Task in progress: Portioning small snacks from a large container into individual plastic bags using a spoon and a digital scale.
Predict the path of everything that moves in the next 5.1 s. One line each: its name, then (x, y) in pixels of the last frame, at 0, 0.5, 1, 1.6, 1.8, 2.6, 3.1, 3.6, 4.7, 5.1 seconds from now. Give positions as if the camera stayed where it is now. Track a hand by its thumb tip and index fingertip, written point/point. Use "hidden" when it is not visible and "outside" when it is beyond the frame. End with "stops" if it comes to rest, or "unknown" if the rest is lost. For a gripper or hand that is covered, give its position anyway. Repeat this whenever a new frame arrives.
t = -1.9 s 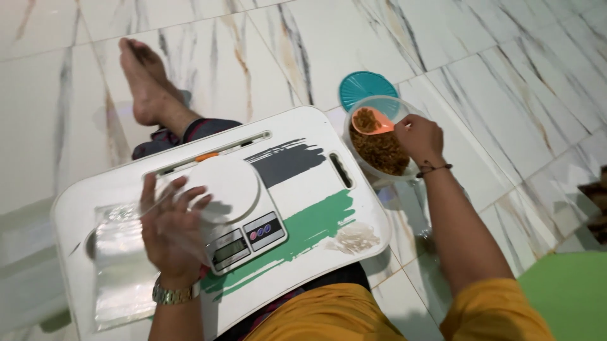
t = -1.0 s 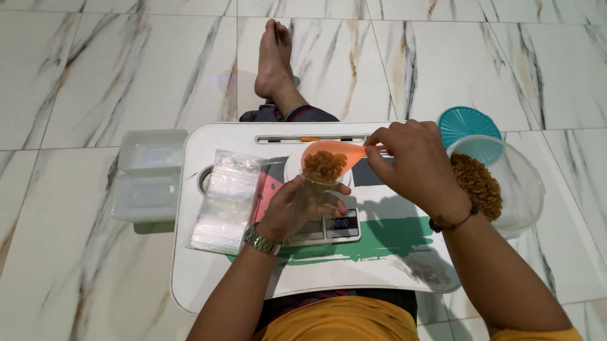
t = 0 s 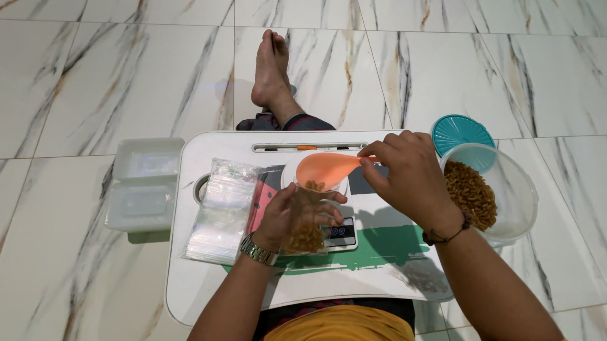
orange plastic spoon: (341, 166) (351, 164) (447, 149) (462, 208) (459, 207) (474, 205) stops
small clear plastic bag: (308, 220) (312, 222) (310, 218) (311, 212) (299, 215) (315, 177) (326, 173) (330, 174) (327, 180) (322, 179)
left hand: (289, 182)/(332, 200) (291, 184)/(336, 188) (296, 181)/(329, 168) (296, 170)/(326, 161) (263, 167)/(318, 163) (326, 192)/(318, 193) (332, 196)/(324, 186) (331, 200)/(325, 193) (270, 161)/(273, 160) (267, 161)/(273, 161)
right hand: (362, 161)/(364, 156) (374, 160)/(374, 157) (471, 160)/(468, 157) (483, 211)/(484, 219) (480, 203)/(482, 203) (330, 199)/(328, 183) (332, 195)/(333, 179) (335, 195)/(338, 180) (347, 181)/(353, 175) (368, 166)/(361, 171)

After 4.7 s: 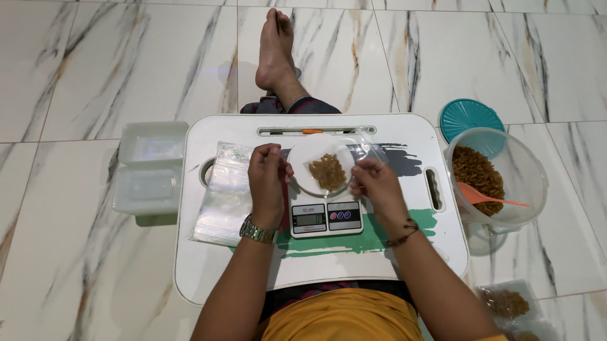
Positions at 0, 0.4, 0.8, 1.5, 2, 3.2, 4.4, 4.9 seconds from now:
small clear plastic bag: (334, 168) (329, 167) (329, 167) (353, 162) (324, 167) (599, 213) (475, 248) (474, 234)
left hand: (277, 148)/(281, 147) (274, 148)/(280, 147) (275, 148)/(281, 148) (276, 149)/(280, 147) (314, 183)/(314, 170) (263, 173)/(275, 157) (251, 173)/(259, 154) (268, 161)/(272, 155)
right hand: (354, 169)/(361, 164) (377, 154)/(368, 160) (376, 160)/(373, 157) (372, 166)/(379, 164) (363, 179)/(357, 166) (601, 233)/(588, 216) (430, 252)/(450, 247) (431, 249)/(443, 243)

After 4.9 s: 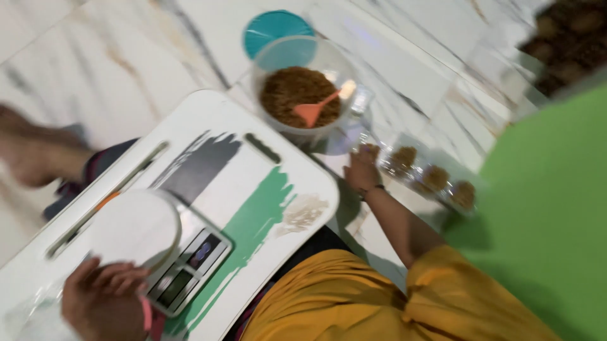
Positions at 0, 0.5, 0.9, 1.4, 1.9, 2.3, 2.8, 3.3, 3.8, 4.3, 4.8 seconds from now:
small clear plastic bag: (360, 134) (337, 210) stops
small clear plastic bag: hidden hidden hidden hidden hidden (145, 235) (166, 217) (136, 256) (105, 263) (109, 263) (104, 265)
stack of clear plastic bags: (40, 313) (40, 313) outside (68, 331) (81, 322) (78, 319) outside outside stops
left hand: (84, 276)/(91, 260) (86, 276)/(8, 292) (110, 273)/(22, 273) (172, 270)/(100, 267) (178, 268)/(114, 261) (171, 266)/(101, 255) (108, 274)/(26, 277) (141, 264)/(140, 263) (148, 273)/(150, 277) (146, 275)/(153, 275) (137, 280)/(150, 277)
right hand: (346, 169)/(352, 155) (374, 115)/(371, 105) (298, 133)/(292, 127) (161, 251)/(148, 245) (160, 251)/(161, 251) (156, 231)/(150, 227) (192, 189)/(185, 171) (180, 235)/(171, 218) (165, 275)/(150, 261) (169, 271)/(154, 260) (166, 270)/(153, 260)

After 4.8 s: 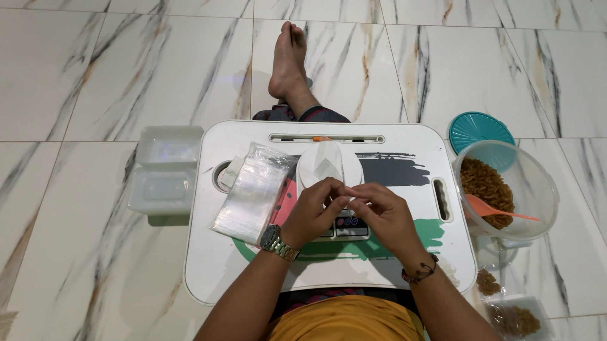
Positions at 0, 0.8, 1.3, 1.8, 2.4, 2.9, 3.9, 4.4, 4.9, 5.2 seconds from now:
orange plastic spoon: (491, 209) (491, 209) (491, 209) (491, 209) (491, 209) (491, 209) (491, 209) (491, 209) (472, 201) (473, 199)
small clear plastic bag: (327, 169) (328, 168) (326, 182) (326, 179) (347, 198) (355, 192) (349, 195) (350, 192) (311, 177) (307, 176)
left hand: (346, 194)/(344, 199) (342, 192)/(342, 199) (343, 193)/(341, 205) (338, 194)/(333, 206) (348, 194)/(342, 202) (360, 203)/(356, 164) (349, 186)/(344, 168) (359, 210)/(346, 170) (319, 193)/(307, 151) (302, 189)/(297, 142)
right hand: (351, 204)/(347, 191) (344, 203)/(343, 187) (352, 198)/(352, 204) (354, 200)/(354, 212) (358, 195)/(348, 195) (376, 193)/(359, 198) (359, 213)/(359, 179) (376, 203)/(369, 183) (484, 192)/(488, 201) (489, 205)/(487, 210)

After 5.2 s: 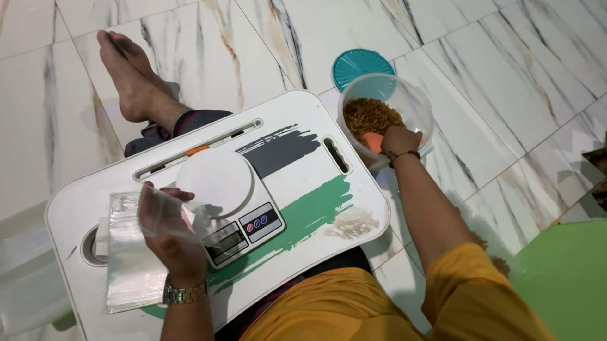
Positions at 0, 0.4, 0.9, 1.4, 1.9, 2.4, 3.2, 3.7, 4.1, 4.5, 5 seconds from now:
orange plastic spoon: (376, 143) (369, 136) (373, 128) (370, 117) (253, 146) (183, 197) (368, 108) (364, 133) (372, 121) (317, 115) (181, 185)
small clear plastic bag: (174, 216) (170, 217) (171, 216) (176, 224) (218, 226) (223, 237) (210, 236) (211, 231) (213, 231) stops
left hand: (164, 239)/(150, 182) (141, 233)/(154, 182) (145, 229)/(146, 178) (140, 228)/(142, 175) (178, 219)/(202, 169) (178, 216)/(219, 185) (168, 227)/(202, 172) (168, 226)/(198, 171) (170, 224)/(201, 170) (189, 208)/(212, 170) (184, 215)/(206, 174)
right hand: (390, 144)/(390, 148) (381, 142)/(376, 136) (389, 135)/(383, 131) (386, 123)/(384, 118) (286, 140)/(273, 133) (223, 171)/(201, 168) (381, 121)/(379, 109) (378, 138)/(374, 131) (385, 128)/(382, 121) (347, 120)/(335, 111) (232, 160)/(210, 152)

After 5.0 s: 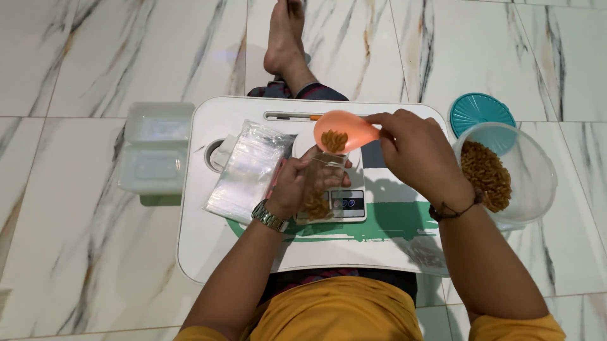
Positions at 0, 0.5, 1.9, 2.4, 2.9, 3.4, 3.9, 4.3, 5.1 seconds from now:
orange plastic spoon: (358, 132) (356, 133) (500, 189) stops
small clear plastic bag: (322, 188) (322, 187) (332, 175) (334, 146) (333, 145) (333, 145) (361, 147) (361, 149) (353, 161)
left hand: (306, 162)/(335, 138) (306, 162)/(336, 141) (303, 140)/(322, 131) (268, 134)/(275, 114) (263, 135)/(275, 123) (264, 136)/(280, 127) (268, 134)/(285, 128) (346, 167)/(342, 156) (346, 166)/(344, 169)
right hand: (389, 133)/(368, 119) (386, 134)/(364, 121) (379, 179)/(382, 163) (352, 156)/(353, 147) (384, 146)/(380, 140) (374, 146)/(376, 139) (369, 161)/(371, 153) (365, 173)/(366, 162) (353, 168)/(353, 160)

